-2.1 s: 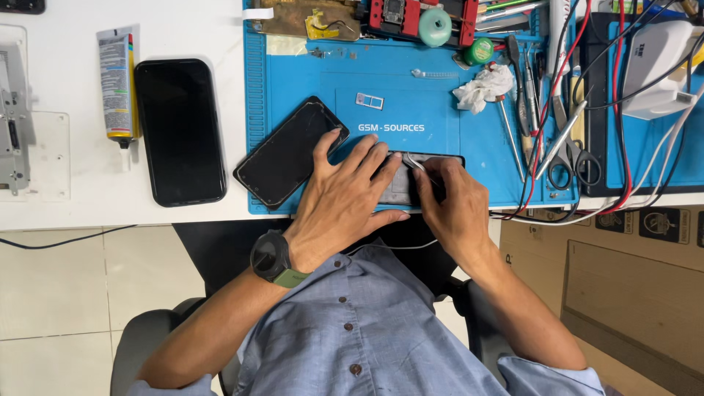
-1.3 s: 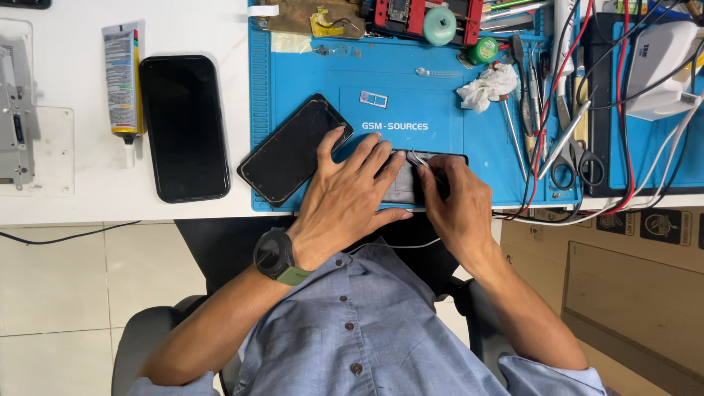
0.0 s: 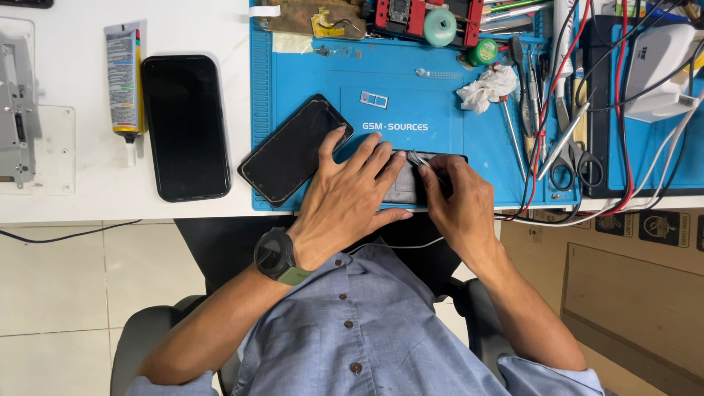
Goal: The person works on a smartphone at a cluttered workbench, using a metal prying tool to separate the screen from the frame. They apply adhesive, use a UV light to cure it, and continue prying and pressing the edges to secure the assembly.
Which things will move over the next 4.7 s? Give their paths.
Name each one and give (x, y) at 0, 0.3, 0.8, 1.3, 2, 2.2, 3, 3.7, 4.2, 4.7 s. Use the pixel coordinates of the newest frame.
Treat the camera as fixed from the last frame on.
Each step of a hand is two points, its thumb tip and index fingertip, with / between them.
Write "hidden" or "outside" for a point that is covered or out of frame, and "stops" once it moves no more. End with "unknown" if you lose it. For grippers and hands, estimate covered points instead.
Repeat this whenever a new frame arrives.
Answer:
curved metal tweezers: (427, 166) (425, 165) (425, 164) (426, 164) (425, 163) (426, 161) (448, 154) (457, 150) stops
right hand: (421, 168)/(431, 169) (421, 168)/(431, 167) (421, 168)/(431, 167) (422, 167)/(431, 167) (422, 167)/(430, 167) (423, 165)/(431, 166) (444, 161)/(447, 164) (447, 160)/(452, 162) stops

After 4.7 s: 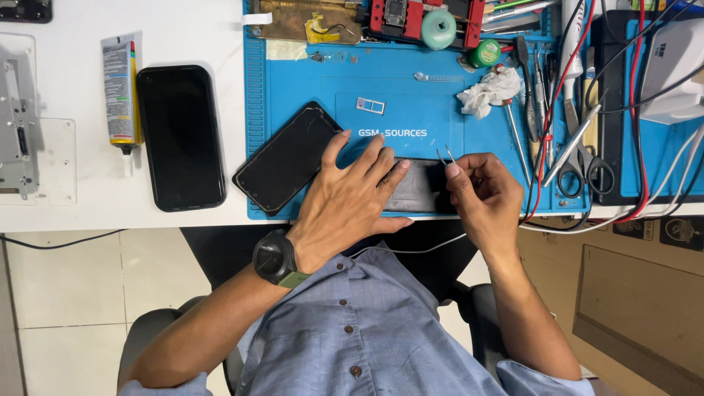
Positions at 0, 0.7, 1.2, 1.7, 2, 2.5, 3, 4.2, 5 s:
black smartphone with worn edges and no back cover: (289, 157) (289, 157) (301, 152) (368, 207) (386, 220) (400, 218) (376, 296) (362, 299) (382, 305)
black phone back cover: (412, 186) (412, 186) (422, 183) (439, 177) (403, 205) (409, 208) (392, 275) (390, 286) (407, 287)
curved metal tweezers: (451, 163) (500, 146) (508, 166) stops
left hand: (413, 217)/(404, 163) (407, 227)/(400, 169) (318, 171)/(296, 116) (372, 251)/(343, 158) (396, 280)/(359, 178) (410, 291)/(373, 186) (373, 310)/(357, 229) (366, 286)/(353, 254) (395, 294)/(383, 257)
right hand: (449, 166)/(454, 168) (497, 143)/(509, 146) (434, 198)/(446, 165) (476, 240)/(479, 162) (422, 301)/(428, 238) (415, 310)/(423, 248) (426, 342)/(388, 273) (388, 315)/(413, 287) (412, 313)/(504, 335)

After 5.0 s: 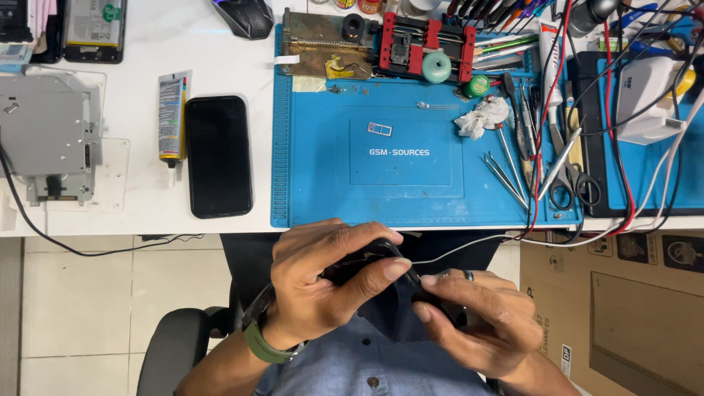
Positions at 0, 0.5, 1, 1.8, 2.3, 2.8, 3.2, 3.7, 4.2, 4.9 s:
black smartphone with worn edges and no back cover: (392, 291) (390, 295) (340, 305) (291, 252) (319, 216) (342, 194) (362, 193) (384, 205) (387, 204) (392, 188)
black phone back cover: (414, 282) (412, 283) (363, 286) (318, 241) (350, 205) (369, 193) (392, 197) (414, 208) (419, 198) (430, 187)
left hand: (404, 265)/(393, 237) (404, 267)/(393, 240) (343, 277)/(329, 250) (278, 243)/(236, 195) (343, 233)/(259, 170) (378, 238)/(309, 157) (397, 236)/(331, 157) (409, 246)/(349, 159) (413, 243)/(350, 155) (396, 229)/(357, 151)
right hand: (419, 305)/(497, 299) (416, 304)/(436, 279) (378, 306)/(425, 287) (356, 297)/(348, 255) (380, 256)/(365, 227) (403, 229)/(388, 206) (412, 226)/(407, 207) (423, 202)/(410, 157) (424, 215)/(410, 166) (442, 202)/(424, 169)

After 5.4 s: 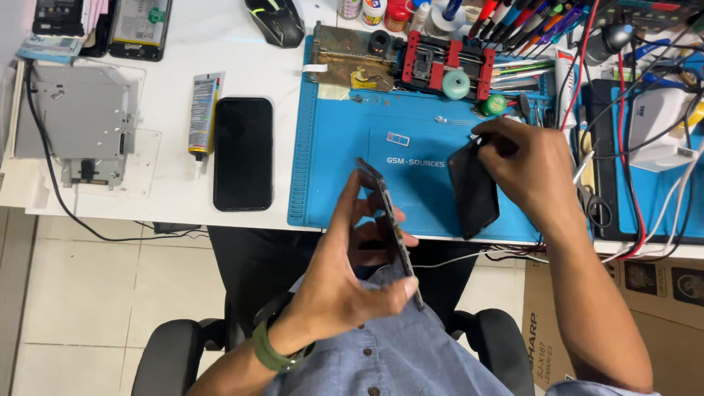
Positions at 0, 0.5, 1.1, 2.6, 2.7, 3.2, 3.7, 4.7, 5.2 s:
black smartphone with worn edges and no back cover: (393, 231) (418, 279) (427, 286) (427, 289) (426, 289) (428, 285) stops
left hand: (414, 281)/(363, 167) (433, 354)/(382, 208) (439, 363)/(397, 212) (435, 364)/(394, 218) (433, 364)/(395, 219) (434, 365)/(394, 218) stops
right hand: (494, 149)/(475, 132) (444, 312)/(402, 211) (447, 324)/(410, 228) (444, 321)/(411, 236) (445, 320)/(408, 233) (444, 318)/(414, 233) (440, 303)/(412, 221) stops

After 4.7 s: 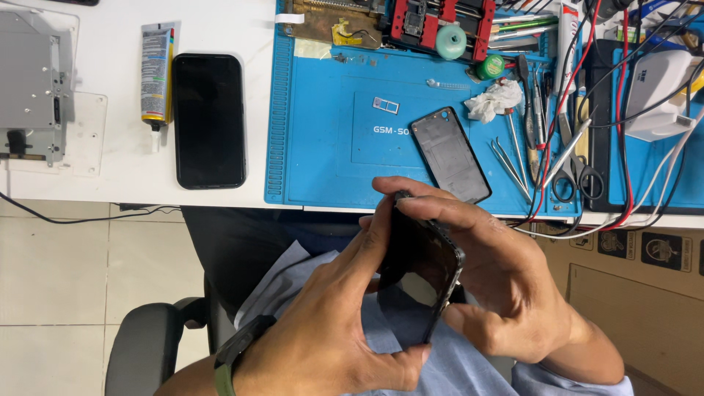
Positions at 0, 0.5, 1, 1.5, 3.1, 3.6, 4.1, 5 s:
black smartphone with worn edges and no back cover: (421, 270) (422, 270) (421, 272) (418, 273) (343, 176) (355, 180) (355, 180) (352, 175)
silver-handled prying blade: (568, 152) (568, 152) (568, 152) (568, 152) (575, 145) (586, 154) (530, 191) (421, 262)
left hand: (424, 352)/(386, 191) (425, 353)/(386, 193) (425, 354)/(387, 192) (422, 354)/(384, 197) (341, 185)/(340, 174) (367, 182)/(364, 172) (374, 194)/(338, 180) (371, 187)/(360, 177)
right hand: (443, 310)/(406, 206) (439, 307)/(406, 208) (438, 309)/(408, 209) (427, 304)/(405, 210) (554, 164)/(548, 151) (599, 146)/(600, 149) (564, 223)/(541, 214) (444, 272)/(438, 239)

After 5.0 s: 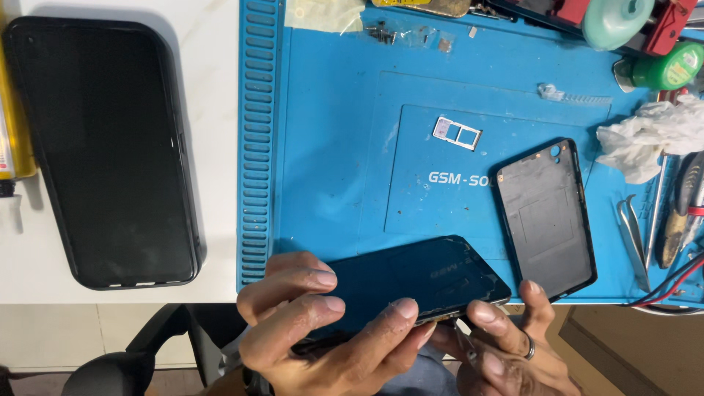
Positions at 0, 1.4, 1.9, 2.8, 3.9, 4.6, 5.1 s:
silver-handled prying blade: (466, 346) (452, 344) (452, 341) (446, 339) (442, 341) (443, 340) (454, 351)
left hand: (428, 321)/(411, 307) (428, 317)/(406, 306) (427, 315)/(405, 304) (423, 316)/(405, 302) (412, 303)/(403, 303) stops
right hand: (496, 361)/(490, 307) (448, 371)/(467, 345) (450, 364)/(466, 339) (457, 371)/(466, 334) (454, 385)/(455, 336) (452, 379)/(459, 340) (464, 379)/(460, 344)

